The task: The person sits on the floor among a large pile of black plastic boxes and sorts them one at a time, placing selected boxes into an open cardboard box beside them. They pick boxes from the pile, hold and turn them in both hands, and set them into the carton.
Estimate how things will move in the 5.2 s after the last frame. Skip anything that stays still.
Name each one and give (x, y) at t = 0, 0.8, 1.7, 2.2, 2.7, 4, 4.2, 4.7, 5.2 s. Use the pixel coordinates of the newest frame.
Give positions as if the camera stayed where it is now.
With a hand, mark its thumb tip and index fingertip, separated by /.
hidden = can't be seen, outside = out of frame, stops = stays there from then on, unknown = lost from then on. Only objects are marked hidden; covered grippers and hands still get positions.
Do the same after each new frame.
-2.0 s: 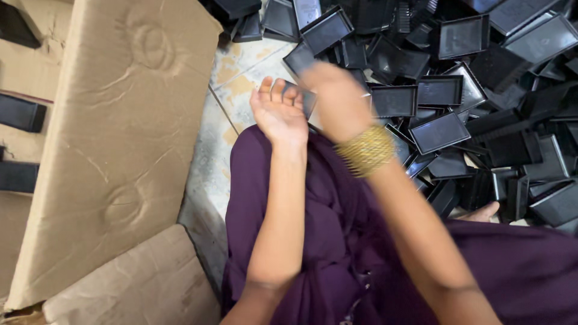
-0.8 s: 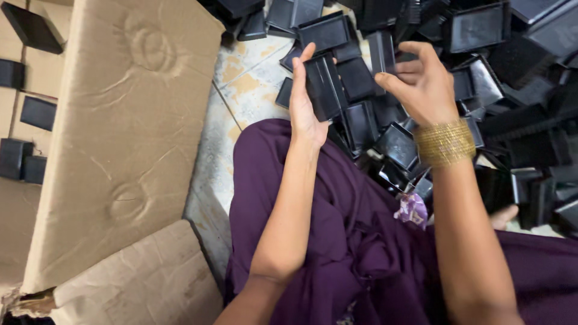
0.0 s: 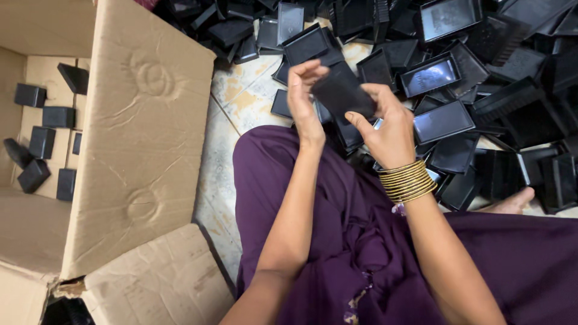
black plastic box base: (342, 92) (309, 66) hidden hidden hidden hidden hidden hidden hidden
black plastic box lid: (344, 91) (309, 64) hidden hidden hidden hidden hidden hidden hidden
black plastic box base: (376, 70) (376, 70) (376, 70) (376, 70) (377, 103) (353, 125) (330, 100) (332, 94) (329, 110)
black plastic box lid: hidden hidden hidden hidden hidden (363, 83) (350, 83) (339, 93) (332, 105)
left hand: (299, 74)/(319, 63) (225, 110)/(242, 87) (340, 95)/(323, 83) (336, 79)/(327, 69) (337, 81)/(329, 74) (347, 90)/(356, 80) (312, 74)/(325, 54) (313, 77)/(328, 53) (289, 78)/(311, 87)
right hand: (346, 114)/(362, 88) (315, 87)/(325, 66) (378, 112)/(379, 111) (385, 82)/(385, 75) (379, 102)/(386, 83) (364, 96)/(375, 76) (351, 99)/(367, 74) (331, 123)/(350, 71) (336, 124)/(336, 98)

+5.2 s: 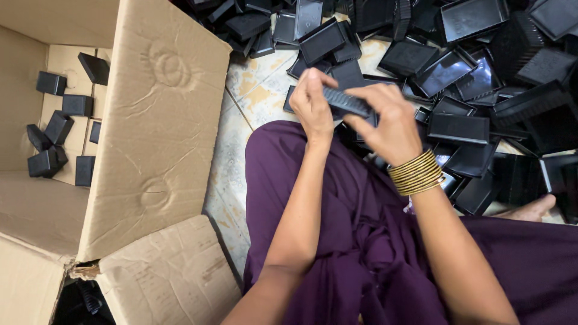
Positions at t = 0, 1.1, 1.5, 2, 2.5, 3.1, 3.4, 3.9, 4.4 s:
black plastic box base: hidden hidden hidden hidden hidden (361, 91) (350, 67) (357, 79) (360, 78)
black plastic box lid: hidden hidden hidden (479, 72) (479, 72) (466, 62) (375, 72) (376, 67) (368, 75)
left hand: (306, 72)/(327, 82) (247, 102)/(262, 91) (285, 81)/(296, 77) (318, 74)/(328, 75) (409, 137)/(418, 115) (348, 93)/(348, 78) (347, 83)/(362, 67) (345, 69)/(351, 40) (342, 74)/(351, 48)
right hand: (351, 121)/(353, 94) (226, 93)/(217, 64) (467, 103)/(469, 79) (350, 135)/(368, 110) (492, 83)/(512, 67) (449, 81)/(486, 63) (366, 103)/(385, 63) (374, 94)/(394, 48) (359, 105)/(377, 60)

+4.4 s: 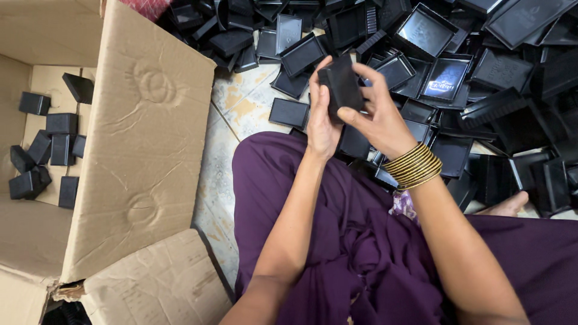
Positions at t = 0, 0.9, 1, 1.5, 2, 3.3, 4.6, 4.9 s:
black plastic box base: (338, 88) (315, 96) (263, 68) hidden hidden hidden hidden hidden
black plastic box lid: (344, 86) (305, 94) (251, 68) hidden hidden hidden hidden hidden
black plastic box with ribbed side: hidden hidden hidden hidden hidden (417, 110) (331, 120) (324, 129)
left hand: (321, 85)/(329, 61) (222, 113)/(243, 92) (217, 125)/(235, 103) (242, 116)/(252, 105) (252, 105)/(259, 101) (369, 119)/(354, 90) (291, 86)/(313, 104) (265, 94)/(296, 113)
right hand: (338, 114)/(353, 71) (319, 96)/(319, 86) (276, 79)/(276, 65) (295, 40)/(309, 25) (348, 46)/(350, 36) (406, 135)/(433, 110) (347, 139)/(351, 115) (340, 144)/(344, 127)

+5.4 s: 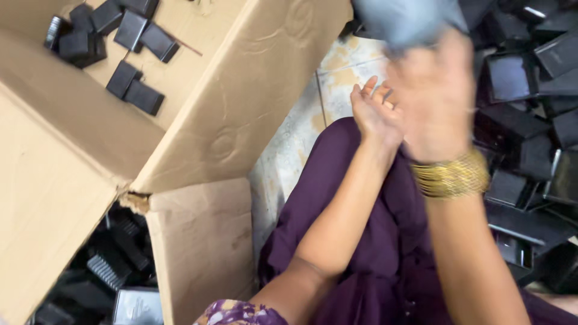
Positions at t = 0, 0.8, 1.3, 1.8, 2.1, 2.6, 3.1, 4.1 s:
black plastic box base: hidden hidden hidden hidden hidden (491, 133) (499, 143) (480, 156)
black plastic box lid: hidden hidden hidden (503, 182) (500, 178) outside (510, 147) (484, 153)
left hand: (355, 82)/(377, 72) (399, 79)/(411, 80) (425, 83)/(435, 87) (479, 179)/(470, 155) (480, 166)/(472, 146) (489, 105)/(514, 94) (501, 117)/(523, 98) (475, 100)/(469, 120)
right hand: (419, 63)/(430, 36) (488, 181)/(489, 169) (450, 179)/(451, 154) (486, 204)/(514, 182) (483, 208)/(511, 184) (548, 166)/outside (482, 166)/(545, 131) (482, 176)/(514, 143)

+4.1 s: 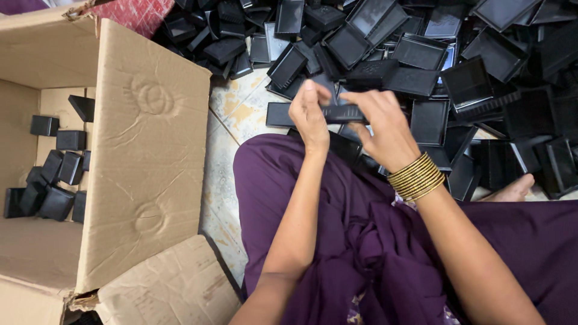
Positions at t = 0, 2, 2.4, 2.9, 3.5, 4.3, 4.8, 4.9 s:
black plastic box base: (361, 130) (361, 130) (363, 137) (335, 94) (346, 93) (351, 104) stops
black plastic box lid: hidden hidden hidden (428, 100) (425, 83) (368, 101) (365, 102) (363, 104)
left hand: (307, 80)/(325, 93) (278, 83)/(281, 81) (350, 138)/(353, 123) (321, 94)/(316, 95) (320, 86)/(338, 64) (341, 84)/(359, 68) (332, 86)/(351, 68) (335, 87)/(354, 70)
right hand: (352, 128)/(345, 94) (412, 11)/(412, 2) (444, 78)/(436, 74) (410, 119)/(446, 85) (438, 75)/(459, 58) (360, 118)/(385, 82) (364, 114)/(383, 74) (360, 117)/(379, 75)

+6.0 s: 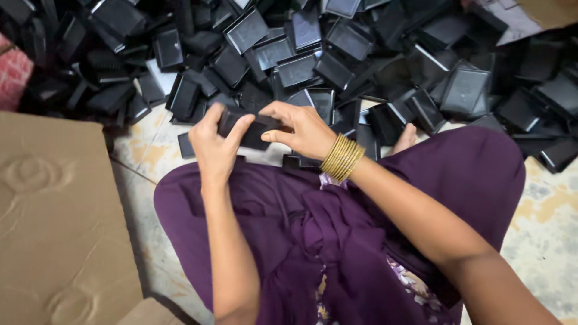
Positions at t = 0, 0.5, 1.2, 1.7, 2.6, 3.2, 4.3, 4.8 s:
black plastic box base: hidden hidden hidden (281, 123) (267, 125) (266, 125) (253, 146) hidden
black plastic box lid: hidden hidden hidden hidden (272, 117) (274, 121) (253, 143) hidden
left hand: (239, 118)/(221, 123) (88, 152)/(91, 141) (291, 133)/(276, 122) (273, 119)/(266, 110) (234, 112)/(260, 95) (240, 111)/(256, 93) (238, 134)/(239, 137) (180, 117)/(201, 111)
right hand: (265, 137)/(263, 117) (308, 165)/(332, 134) (332, 113)/(343, 78) (335, 67)/(335, 62) (287, 132)/(282, 101) (272, 139)/(275, 96) (277, 148)/(269, 123) (303, 92)/(302, 85)

